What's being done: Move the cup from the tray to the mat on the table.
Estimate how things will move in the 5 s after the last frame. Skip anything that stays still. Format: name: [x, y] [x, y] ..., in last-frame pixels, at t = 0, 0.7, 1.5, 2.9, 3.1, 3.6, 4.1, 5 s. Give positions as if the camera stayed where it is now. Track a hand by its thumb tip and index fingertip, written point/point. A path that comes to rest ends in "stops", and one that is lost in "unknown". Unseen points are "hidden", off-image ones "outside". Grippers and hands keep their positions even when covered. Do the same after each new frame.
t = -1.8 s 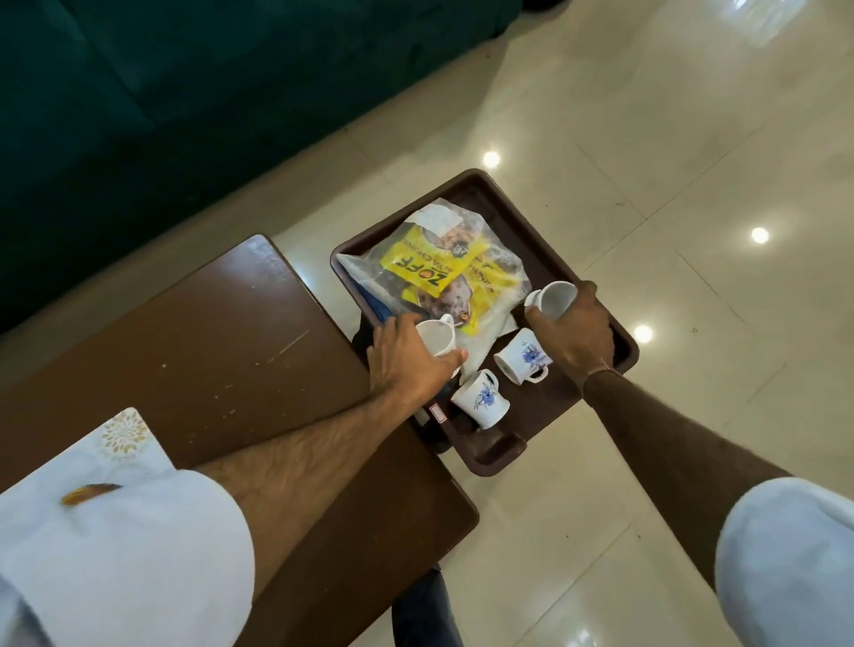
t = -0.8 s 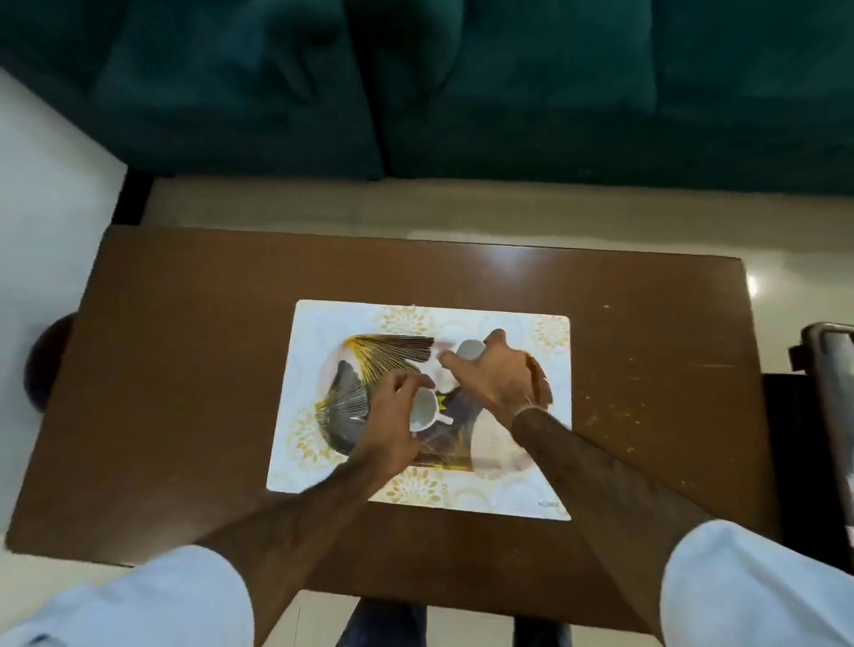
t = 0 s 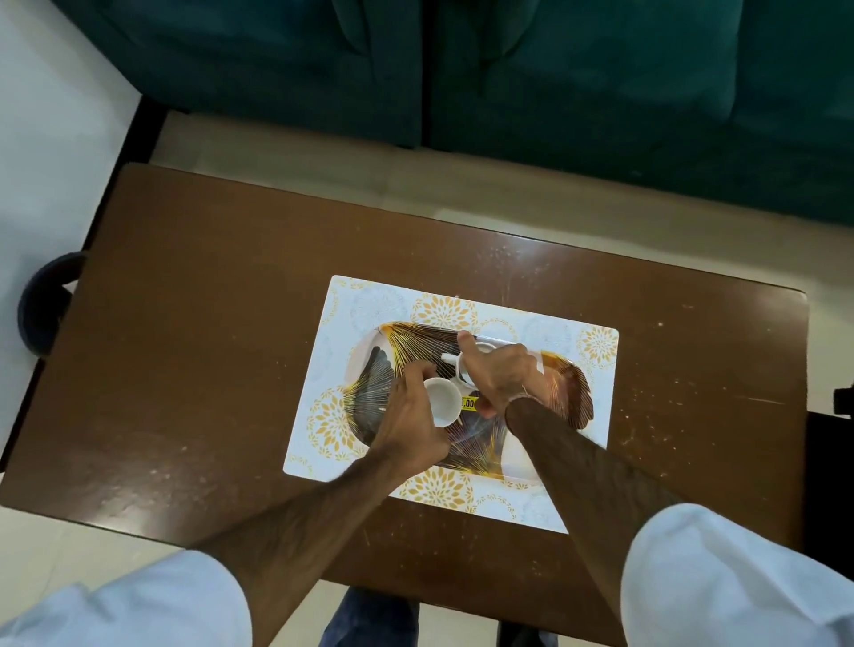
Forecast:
white cup with blue print: [442, 402] [455, 414] stops
white cup with blue print: outside outside outside outside outside [623, 453] [528, 425] [510, 433]
white cup with blue print: outside outside outside outside outside [687, 424] [544, 355] [513, 373]
left hand: [454, 434]/[436, 368] [450, 440]/[438, 346] [670, 399]/[665, 352] outside outside [609, 484]/[639, 447] [497, 470]/[545, 435] [450, 422]/[457, 376]
right hand: [461, 328]/[500, 365] [443, 341]/[493, 352] [715, 386]/[743, 378] outside outside [693, 423]/[676, 398] [520, 365]/[548, 340] [519, 416]/[522, 366]

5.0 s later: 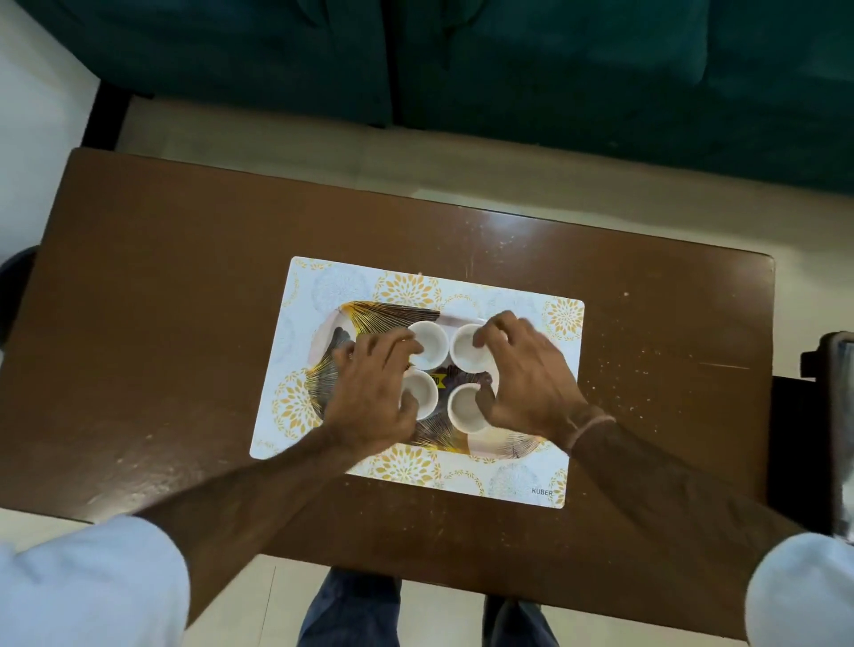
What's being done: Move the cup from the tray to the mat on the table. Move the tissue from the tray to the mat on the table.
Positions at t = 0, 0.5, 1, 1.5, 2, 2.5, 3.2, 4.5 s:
white cup with blue print: [427, 344] [423, 344] [406, 342] [386, 331] stops
white cup with blue print: [468, 407] [458, 406] [442, 405] [482, 425] stops
white cup with blue print: [471, 347] [472, 353] [453, 349] [430, 345] stops
left hand: [409, 399]/[415, 352] [418, 374]/[422, 360] [399, 383]/[401, 358] [537, 373]/[537, 347] [794, 440]/[799, 408] outside outside outside
right hand: [476, 390]/[480, 340] [466, 393]/[462, 364] [446, 400]/[444, 365] [538, 380]/[551, 344] [808, 440]/[833, 408] outside outside outside

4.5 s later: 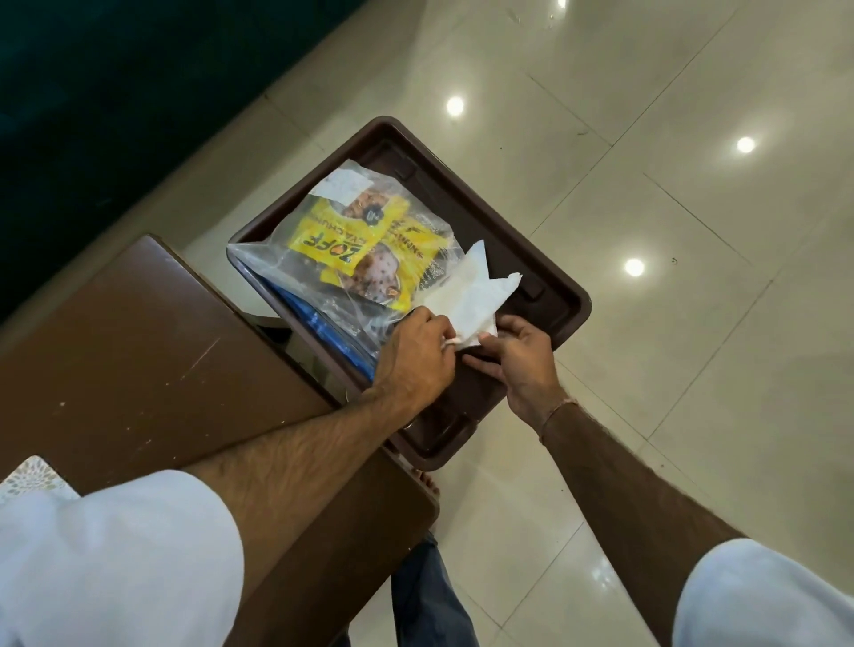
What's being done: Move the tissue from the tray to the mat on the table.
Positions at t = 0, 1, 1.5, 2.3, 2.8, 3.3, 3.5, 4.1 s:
folded white tissue: [471, 296] [472, 295] [472, 299] [497, 309] [363, 316] outside outside [92, 602]
left hand: [457, 339]/[449, 320] [449, 322]/[441, 302] [462, 306]/[451, 300] [483, 316]/[473, 323] [309, 349]/[317, 373] outside outside outside
right hand: [480, 338]/[483, 323] [470, 295]/[487, 292] [479, 295]/[482, 300] [498, 292]/[503, 285] [343, 302]/[356, 279] outside outside [16, 622]/[22, 608]

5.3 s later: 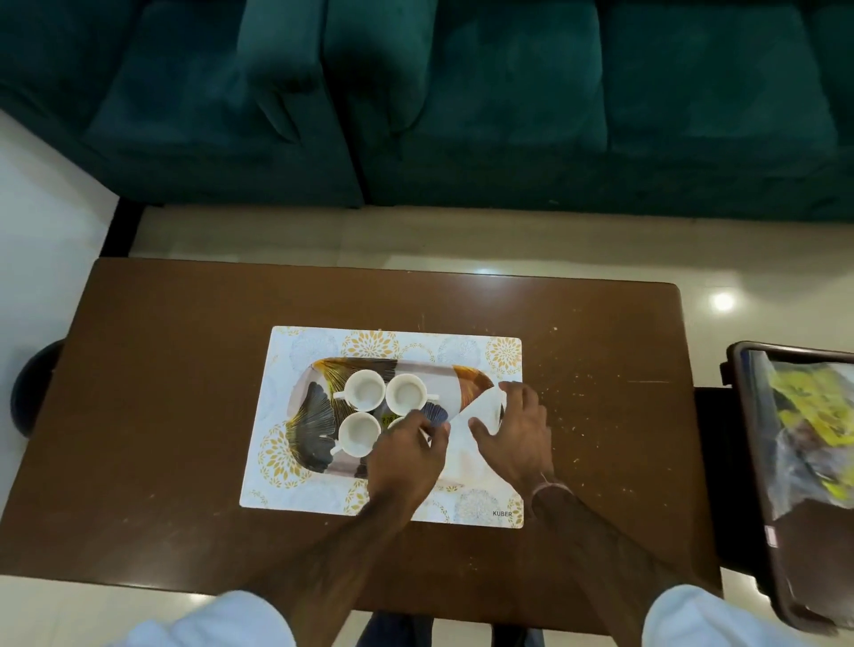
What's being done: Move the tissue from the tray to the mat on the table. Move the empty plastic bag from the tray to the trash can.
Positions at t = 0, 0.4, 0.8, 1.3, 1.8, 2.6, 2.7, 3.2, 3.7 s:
clear zip bag with blue seal: [807, 430] [807, 430] [807, 430] [807, 430] [807, 430] [820, 438] [837, 447] outside outside
yellow snack packets: [817, 416] [817, 416] [817, 416] [817, 416] [817, 416] [824, 433] [839, 442] outside outside
left hand: [446, 423]/[433, 435] [498, 329]/[481, 302] [715, 278]/[673, 195] outside outside [750, 419]/[794, 411] [783, 422]/[801, 419] outside outside
right hand: [468, 419]/[500, 384] [530, 339]/[563, 302] [762, 290]/[806, 243] outside outside outside outside outside outside

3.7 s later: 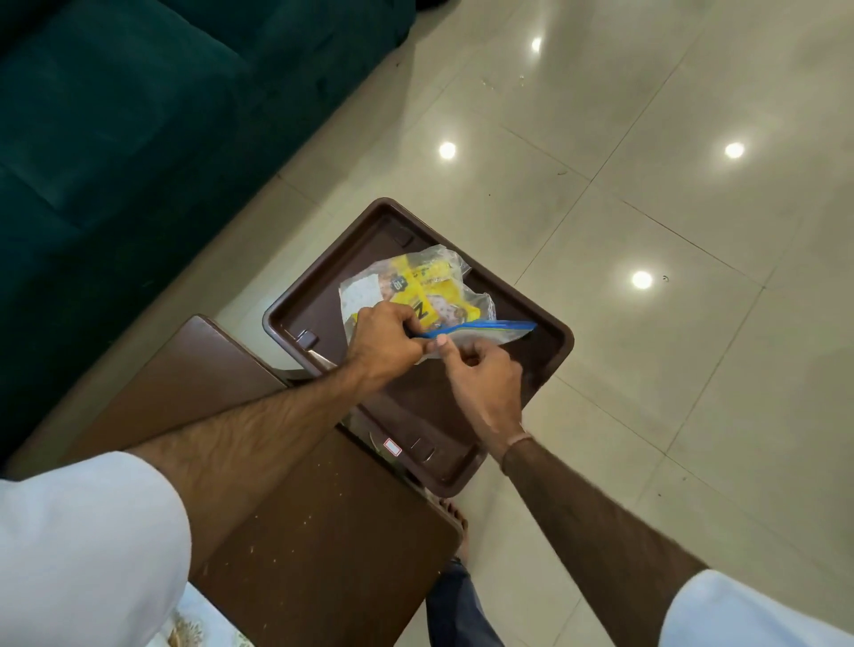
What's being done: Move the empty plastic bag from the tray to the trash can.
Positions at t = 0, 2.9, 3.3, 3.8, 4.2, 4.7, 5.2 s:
clear zip bag with blue seal: [424, 304] [398, 326] [340, 315] [323, 315] [317, 322] [339, 292] [250, 213]
yellow snack packets: [430, 293] [404, 333] [453, 371] [408, 371] stops
left hand: [434, 342]/[424, 340] [301, 298]/[305, 293] [235, 278]/[230, 274] [309, 339]/[306, 353] [273, 343]/[273, 345] [258, 295]/[233, 266] [194, 166]/[169, 62]
right hand: [442, 333]/[448, 352] [443, 331]/[430, 327] [482, 364]/[481, 346] [380, 282]/[396, 236] [350, 258]/[359, 232] [376, 248]/[377, 217] [220, 20]/outside

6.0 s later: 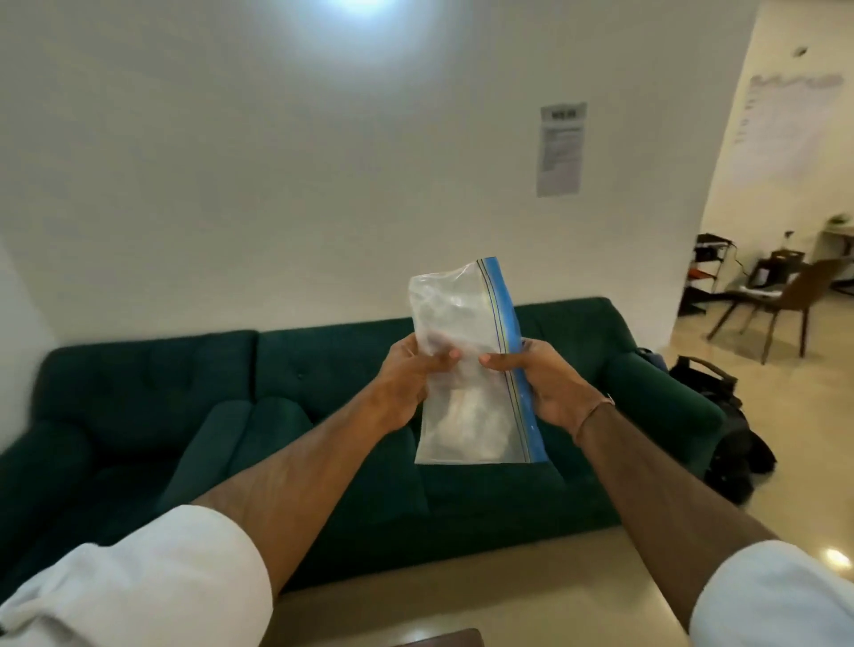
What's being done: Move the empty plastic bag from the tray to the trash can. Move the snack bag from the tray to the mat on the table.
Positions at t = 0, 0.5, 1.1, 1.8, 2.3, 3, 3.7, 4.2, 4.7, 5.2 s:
clear zip bag with blue seal: [474, 364] [123, 366] outside outside outside outside outside outside hidden hidden
left hand: [463, 356]/[459, 339] [76, 378]/[86, 350] outside outside outside outside outside outside outside [20, 522]/[40, 472]
right hand: [479, 365]/[478, 352] [166, 364]/[149, 333] outside outside outside outside outside outside outside [79, 521]/[138, 475]

